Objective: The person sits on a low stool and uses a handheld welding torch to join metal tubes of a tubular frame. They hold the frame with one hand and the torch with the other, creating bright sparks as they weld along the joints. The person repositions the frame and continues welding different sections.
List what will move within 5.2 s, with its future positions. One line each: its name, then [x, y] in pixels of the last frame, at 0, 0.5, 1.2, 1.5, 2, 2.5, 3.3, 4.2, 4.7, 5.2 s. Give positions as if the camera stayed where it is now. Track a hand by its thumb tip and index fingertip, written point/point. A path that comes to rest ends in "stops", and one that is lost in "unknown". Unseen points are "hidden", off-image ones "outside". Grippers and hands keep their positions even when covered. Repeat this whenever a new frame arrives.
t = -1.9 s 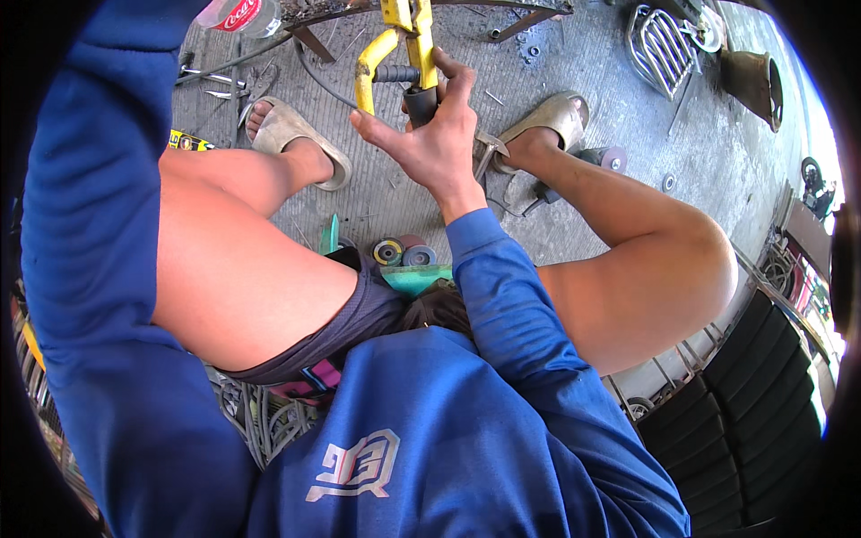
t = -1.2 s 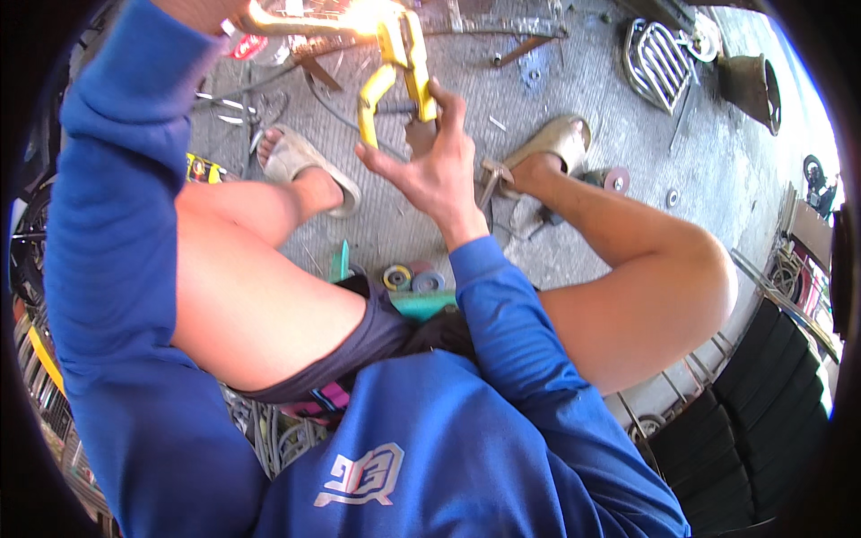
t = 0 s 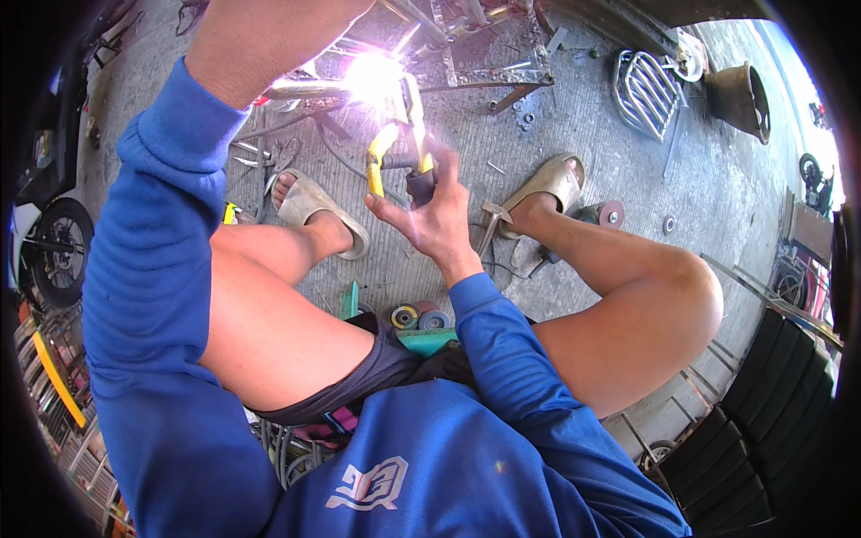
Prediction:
chrome tubular frame: [366, 32] [363, 32] [359, 31] [342, 32] [360, 33] [350, 33] [359, 29] [354, 29] [345, 30] [344, 29]
right hand: [371, 201]/[427, 143] [373, 200]/[428, 146] [368, 200]/[421, 141] [370, 199]/[416, 148] [367, 197]/[426, 144] [366, 202]/[418, 147] [366, 199]/[422, 143] [365, 194]/[422, 146] [360, 195]/[414, 143] [359, 198]/[407, 150]

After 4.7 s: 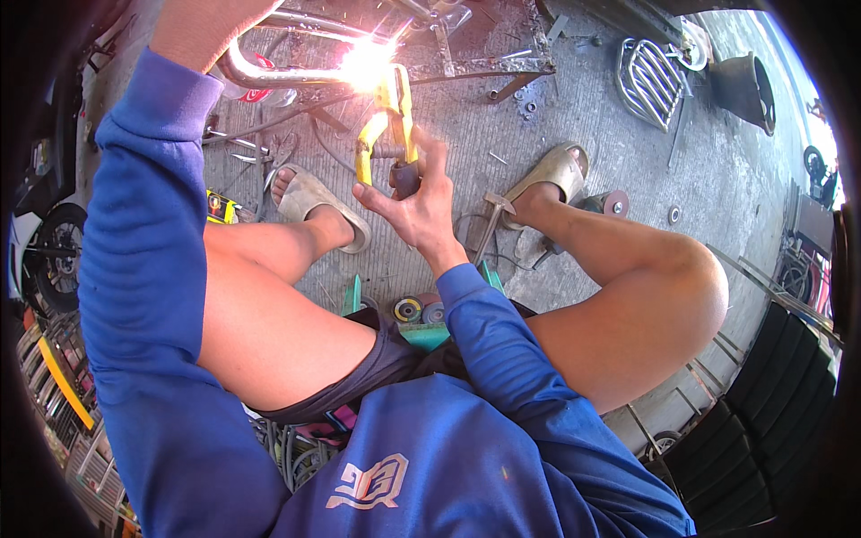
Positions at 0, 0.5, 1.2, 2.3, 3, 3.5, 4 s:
yellow welding electrode holder: [400, 125] [399, 129] [399, 128] [460, 139] [620, 84] [733, 151] [710, 170]
chrome tubular frame: [332, 23] [333, 22] [331, 22] [335, 24] outside outside [362, 6]
left hand: outside outside outside outside outside outside/[288, 4] [237, 30]/[224, 30]
right hand: [358, 190]/[413, 135] [358, 192]/[405, 142] [358, 193]/[410, 140] [441, 145]/[467, 131] [605, 60]/[626, 77] [770, 166]/[706, 133] [776, 184]/[693, 140]

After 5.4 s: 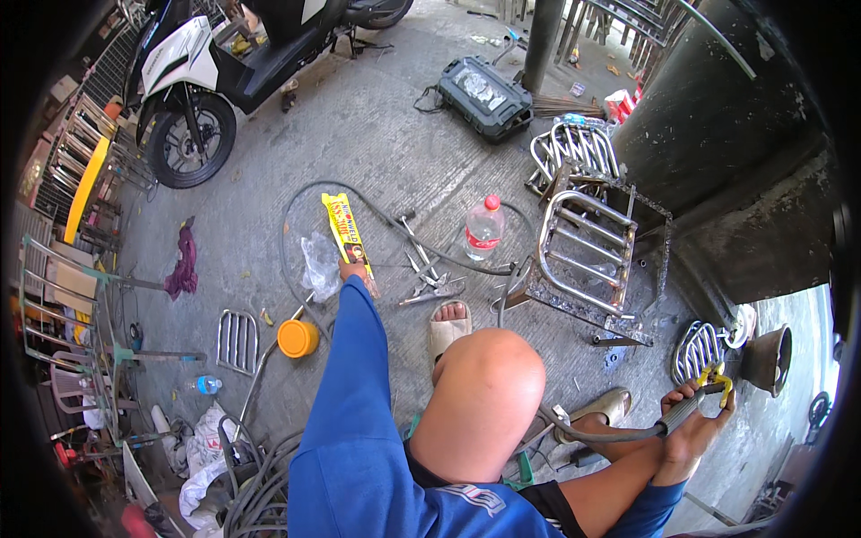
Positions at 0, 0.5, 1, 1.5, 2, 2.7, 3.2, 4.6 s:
yellow welding electrode holder: [702, 391] [701, 398] [697, 397] [701, 411] [705, 414] [709, 380] [675, 390] [674, 399]
yellow welding rod packet: [346, 235] [329, 230] [387, 270] stops
thin welding rod: hidden hidden hidden hidden hidden [666, 278] [643, 254] hidden
left hand: [361, 257]/[348, 258] [336, 238]/[328, 244] [390, 314]/[377, 319] [380, 352]/[371, 355] [363, 295]/[351, 299] [710, 320]/[741, 324] [682, 312]/[706, 297] [689, 319]/[715, 314]
right hand: [734, 391]/[707, 375] [734, 392]/[709, 375] [733, 393]/[705, 376] [734, 413]/[701, 403] [721, 417]/[701, 400] [699, 397]/[689, 380] [667, 401]/[654, 399] [680, 400]/[661, 393]

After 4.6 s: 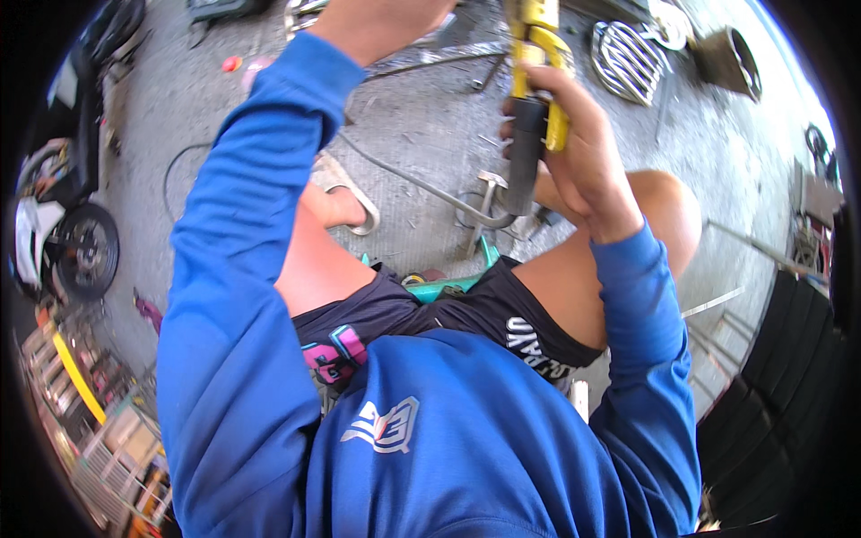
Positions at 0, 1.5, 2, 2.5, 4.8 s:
yellow welding electrode holder: [534, 81] [585, 67] [564, 61] [555, 67] [597, 73]
chrome tubular frame: hidden hidden [285, 100] [309, 39] hidden
right hand: [536, 74]/[515, 84] [528, 93]/[609, 57] [511, 95]/[589, 49] [512, 106]/[580, 55] [561, 70]/[613, 68]

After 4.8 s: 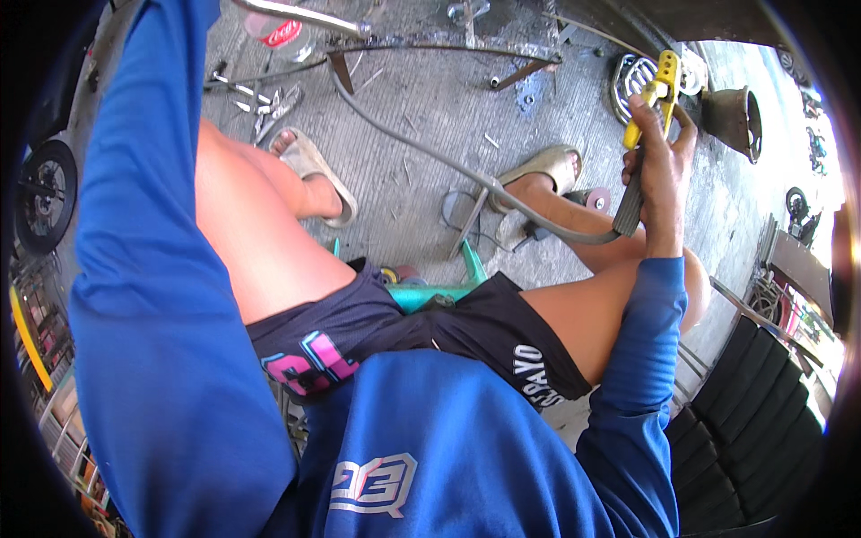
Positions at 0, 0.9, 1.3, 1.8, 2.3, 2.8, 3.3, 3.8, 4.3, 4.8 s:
chrome tubular frame: hidden outside outside outside [321, 2] [342, 6] outside outside outside outside
thin welding rod: [599, 36] [615, 30] [616, 34] [603, 33] [599, 28] [600, 32] [604, 31] [636, 47] [615, 33] [619, 36]
right hand: [628, 102]/[662, 112] [629, 101]/[667, 112] [636, 103]/[672, 112] [635, 102]/[664, 113] [639, 100]/[667, 110] [642, 102]/[671, 112] [640, 101]/[665, 112] [646, 98]/[668, 108] [635, 101]/[670, 111] [635, 106]/[672, 115]

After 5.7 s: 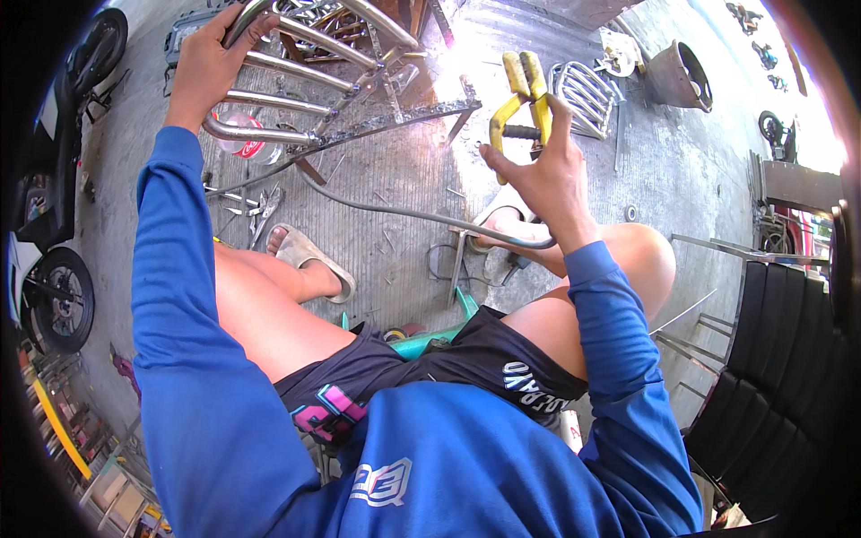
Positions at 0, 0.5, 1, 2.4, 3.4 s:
yellow welding electrode holder: [527, 114] [528, 118] [528, 119] [490, 206] [482, 202]
chrome tubular frame: [307, 65] [305, 63] [306, 64] [305, 88] [304, 83]
thin welding rod: [479, 65] [484, 64] [486, 66] [401, 111] [399, 111]
left hand: [268, 23]/[253, 14] [268, 25]/[254, 14] [269, 26]/[257, 16] [235, 78]/[225, 63] [244, 75]/[234, 53]
right hand: [491, 153]/[549, 102] [492, 158]/[549, 104] [490, 157]/[550, 102] [451, 284]/[512, 179] [445, 277]/[503, 174]

